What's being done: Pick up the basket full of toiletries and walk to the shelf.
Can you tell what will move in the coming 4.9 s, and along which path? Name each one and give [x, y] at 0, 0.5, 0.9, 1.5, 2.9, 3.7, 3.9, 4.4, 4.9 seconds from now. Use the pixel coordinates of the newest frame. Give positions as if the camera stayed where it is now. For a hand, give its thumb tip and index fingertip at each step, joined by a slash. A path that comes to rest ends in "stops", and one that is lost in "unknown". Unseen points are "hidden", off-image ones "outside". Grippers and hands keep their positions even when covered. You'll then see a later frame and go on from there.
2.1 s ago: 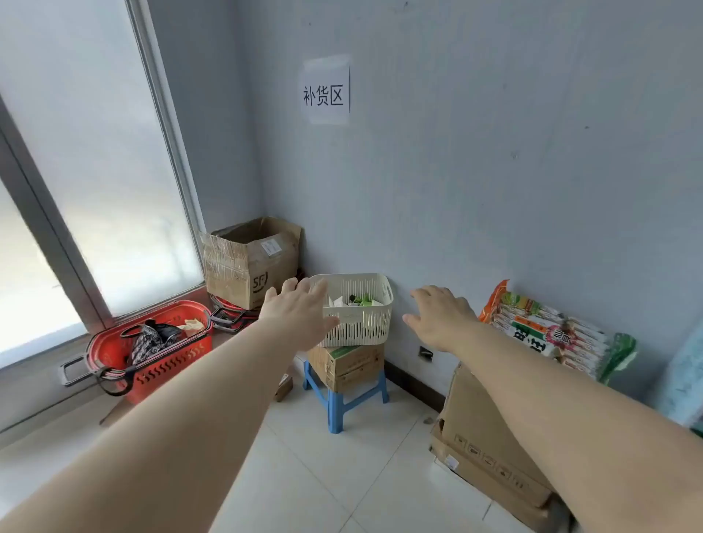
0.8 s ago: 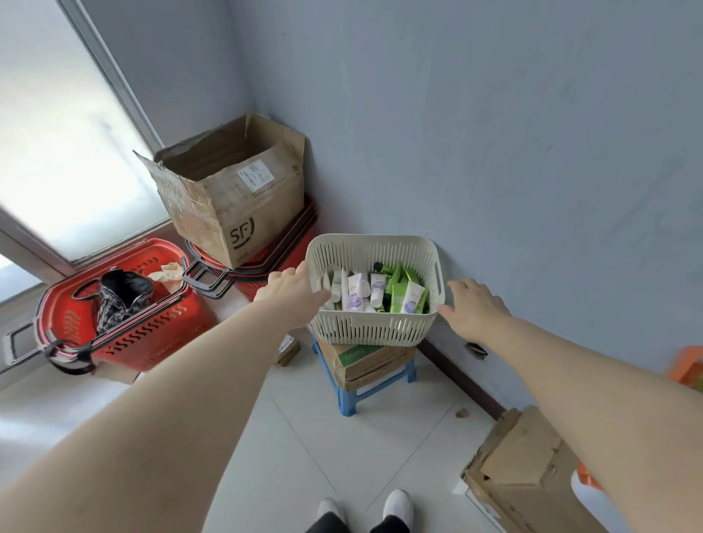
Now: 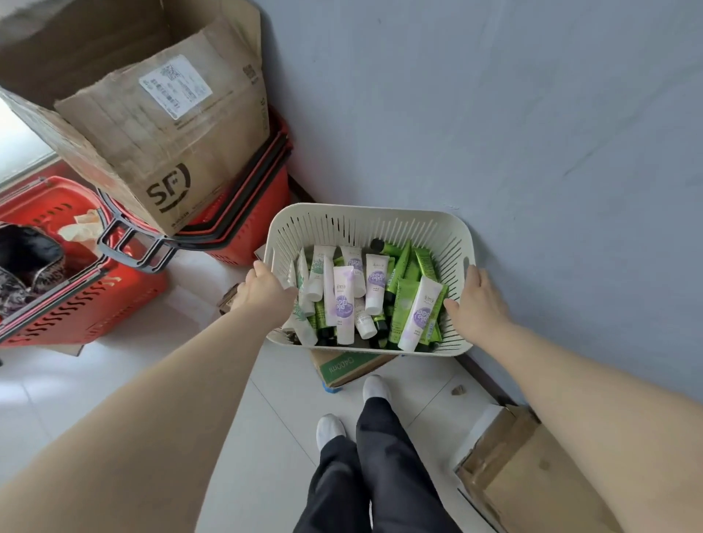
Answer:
white slotted plastic basket: [369, 281] [368, 286] [334, 327] outside hidden hidden hidden hidden hidden
white and purple tube: [344, 306] [344, 303] [309, 362] outside hidden hidden hidden hidden hidden
white and purple tube: [376, 284] [376, 283] [344, 326] outside hidden hidden hidden hidden hidden
white and purple tube: [354, 269] [354, 268] [318, 313] outside hidden hidden hidden hidden hidden
white and purple tube: [420, 314] [419, 314] [398, 356] outside hidden hidden hidden hidden hidden
white and purple tube: [328, 291] [329, 291] [293, 346] outside hidden hidden hidden hidden hidden
white tube with green leaf print: [364, 321] [365, 321] [337, 374] outside hidden hidden hidden hidden hidden
white tube with green leaf print: [301, 325] [300, 321] [261, 393] outside hidden hidden hidden hidden hidden
white tube with green leaf print: [319, 271] [319, 272] [280, 324] outside hidden hidden hidden hidden hidden
left hand: [293, 286]/[260, 270] [286, 270]/[279, 245] [233, 334]/[219, 305] outside unknown
right hand: [446, 298]/[471, 270] [446, 279]/[472, 256] [420, 315]/[444, 277] [289, 509]/[290, 424] unknown

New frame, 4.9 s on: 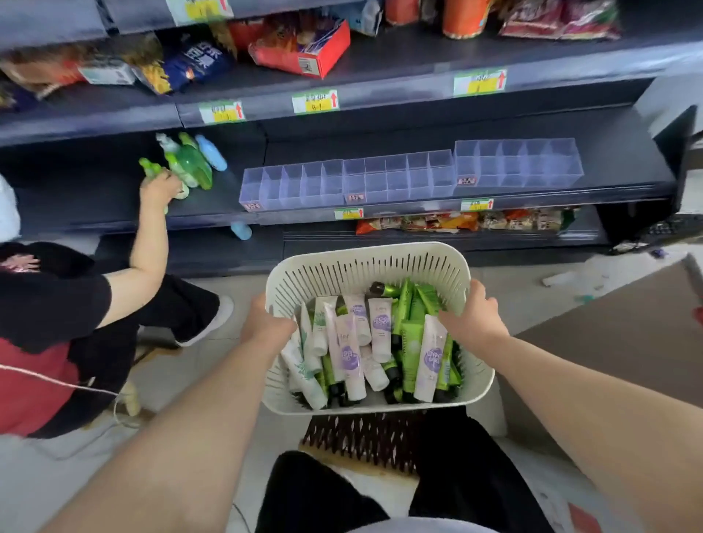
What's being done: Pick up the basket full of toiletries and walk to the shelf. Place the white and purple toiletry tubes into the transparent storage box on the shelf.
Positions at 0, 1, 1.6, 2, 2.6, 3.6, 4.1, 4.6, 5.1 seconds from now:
white slotted plastic basket: [375, 331] [373, 281] [373, 267] stops
white and purple tube: [349, 356] [354, 288] [359, 281] [358, 281] [358, 281] [358, 281] [358, 281] [358, 281] [353, 274]
white and purple tube: [381, 329] [375, 276] [379, 268] stops
white and purple tube: [358, 318] [362, 267] [366, 261] stops
white and purple tube: [431, 357] [400, 295] [405, 284] stops
white and purple tube: [333, 343] [347, 280] stops
white tube with green leaf print: [373, 370] [366, 296] [372, 289] stops
white tube with green leaf print: [303, 375] [328, 300] [332, 293] [331, 291] stops
white tube with green leaf print: [322, 324] [341, 267] stops
left hand: [291, 320]/[275, 297] [327, 266]/[315, 251] [333, 260]/[313, 246] [342, 268]/[348, 260] [335, 233]/[339, 227] [317, 215]/[316, 186] [327, 214]/[328, 190] [354, 255]/[360, 249] [351, 259]/[350, 259]
right hand: [444, 310]/[469, 284] [412, 270]/[428, 254] [414, 261]/[426, 239] [398, 274]/[394, 256] [373, 225]/[366, 208] [356, 213]/[350, 186] [369, 219]/[359, 199] [386, 254]/[382, 248] [377, 258]/[379, 248]

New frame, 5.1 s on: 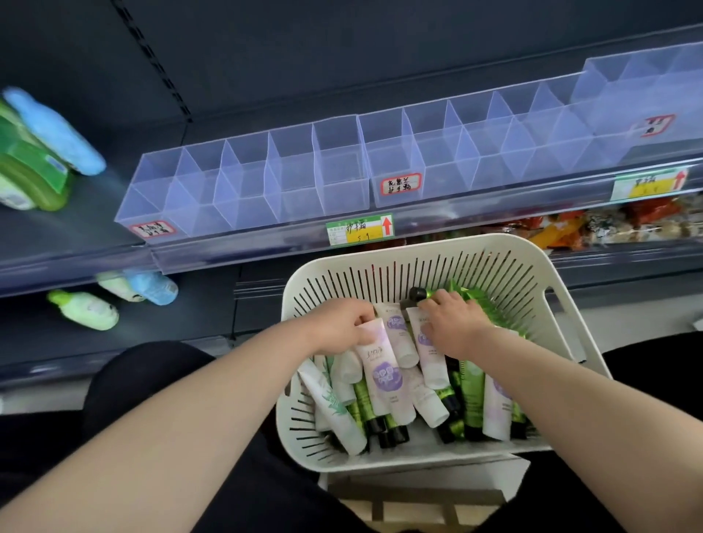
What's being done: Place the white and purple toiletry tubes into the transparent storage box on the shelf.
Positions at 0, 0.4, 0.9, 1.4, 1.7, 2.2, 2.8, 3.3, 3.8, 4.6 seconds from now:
white and purple tube: [384, 371] [372, 335] [378, 345] [370, 255] [297, 120] [237, 74] [282, 119] [282, 109] stops
white and purple tube: [429, 352] [430, 355] [446, 383] [445, 279] [418, 122] [332, 95] [334, 116] [339, 107] stops
left hand: [375, 334]/[372, 335] [358, 288]/[355, 294] [369, 294]/[367, 299] [343, 194]/[351, 200] [231, 76]/[253, 87] [182, 45]/[203, 50] [245, 77]/[268, 71] [257, 83]/[267, 16] [351, 223]/[355, 195] [386, 323]/[399, 312]
right hand: [425, 322]/[422, 301] [413, 352]/[419, 308] [422, 361]/[425, 326] [441, 239]/[434, 213] [447, 71]/[426, 46] [346, 53]/[336, 38] [341, 88]/[326, 44] [351, 96]/[333, 32] [427, 247]/[400, 209] [503, 359]/[481, 326]

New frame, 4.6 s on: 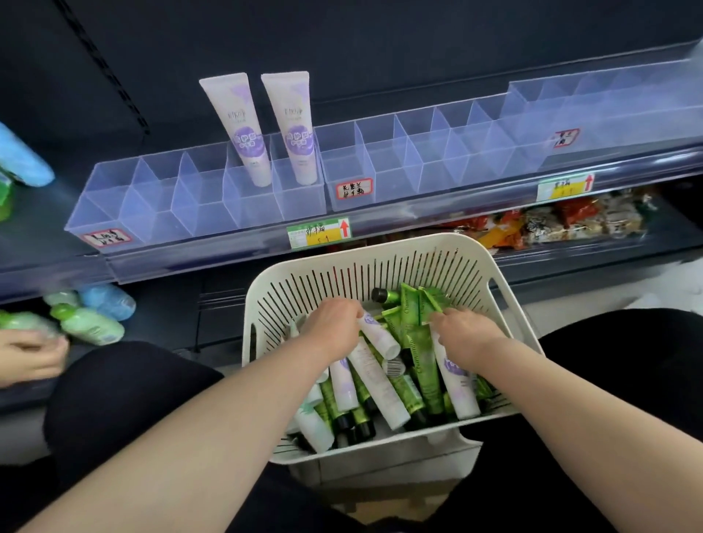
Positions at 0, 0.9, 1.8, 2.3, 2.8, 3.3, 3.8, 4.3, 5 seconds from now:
white and purple tube: [377, 333] [374, 324] [292, 285] [62, 146] [65, 104] [130, 145] stops
white and purple tube: [455, 371] [432, 324] [367, 285] [169, 144] [175, 142] [179, 139] [184, 130] stops
left hand: [349, 322]/[362, 310] [379, 339]/[362, 309] [290, 258]/[287, 245] [13, 118]/[12, 97] [27, 77]/[31, 59] [87, 97]/[111, 98] [86, 99]/[96, 64] [199, 177]/[211, 152] [318, 312]/[328, 300]
right hand: [456, 347]/[436, 319] [430, 292]/[410, 279] [367, 247]/[351, 239] [174, 75]/[154, 69] [183, 122]/[155, 83] [189, 114]/[147, 71] [212, 138]/[172, 101] [308, 223]/[276, 199] [384, 331]/[359, 320]

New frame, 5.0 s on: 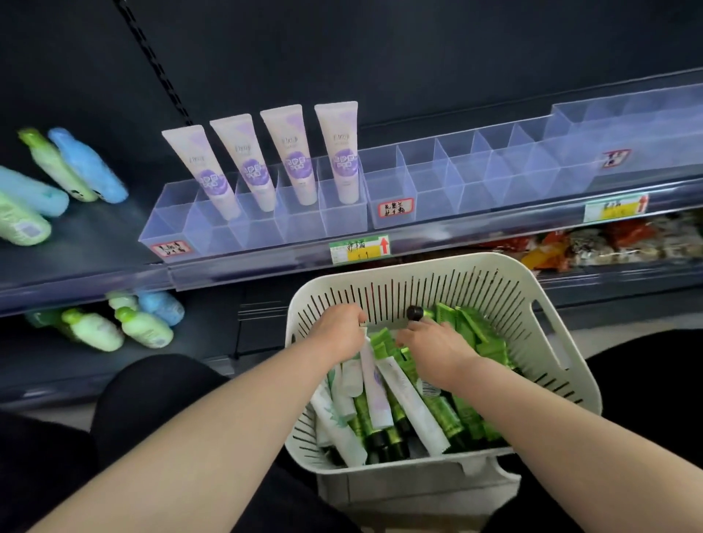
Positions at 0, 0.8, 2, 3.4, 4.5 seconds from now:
white and purple tube: [375, 385] [375, 388] [243, 227] [152, 159] [152, 159]
white tube with green leaf print: [412, 404] [415, 401] [313, 244] [128, 158] [149, 196]
left hand: [355, 327]/[365, 315] [373, 338]/[364, 329] [184, 203]/[201, 183] [77, 160]/[71, 131] [191, 201]/[218, 187]
right hand: [421, 349]/[396, 336] [420, 361]/[399, 339] [310, 191]/[304, 197] [126, 105]/[116, 111] [301, 244]/[291, 233]

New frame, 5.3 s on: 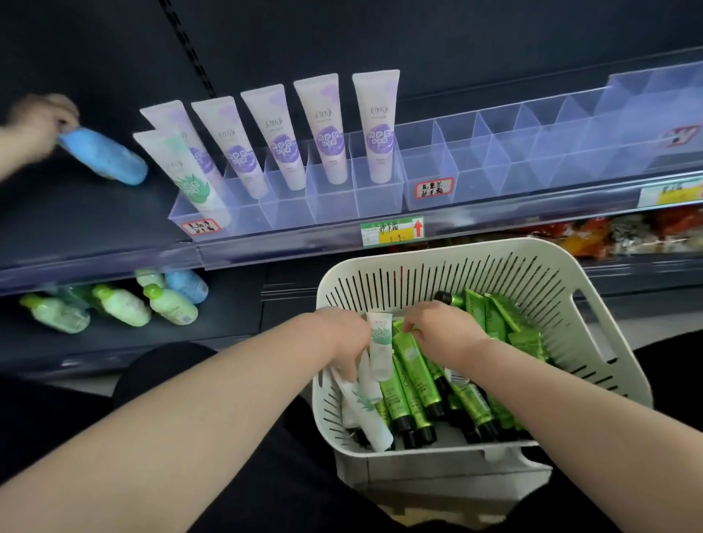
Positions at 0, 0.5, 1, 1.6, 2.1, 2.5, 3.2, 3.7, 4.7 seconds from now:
white tube with green leaf print: [361, 408] [364, 379] [350, 326] [345, 337] [357, 320] [273, 205] [238, 179] [241, 184] [229, 178]
white tube with green leaf print: [380, 345] [380, 345] [390, 356] [401, 374] [408, 341] [357, 229] [280, 145] [293, 174] [282, 168]
left hand: [355, 375]/[344, 363] [341, 367]/[360, 336] [331, 296]/[345, 281] [332, 296]/[346, 297] [353, 292]/[353, 285] [232, 172]/[242, 163] [179, 147]/[198, 124] [188, 148]/[210, 111] [359, 314]/[372, 312]
right hand: [423, 328]/[404, 329] [431, 328]/[410, 326] [416, 367]/[391, 382] [385, 363]/[377, 318] [404, 323]/[398, 313] [351, 201]/[332, 191] [256, 81]/[242, 70] [271, 123]/[251, 119] [440, 319]/[417, 308]

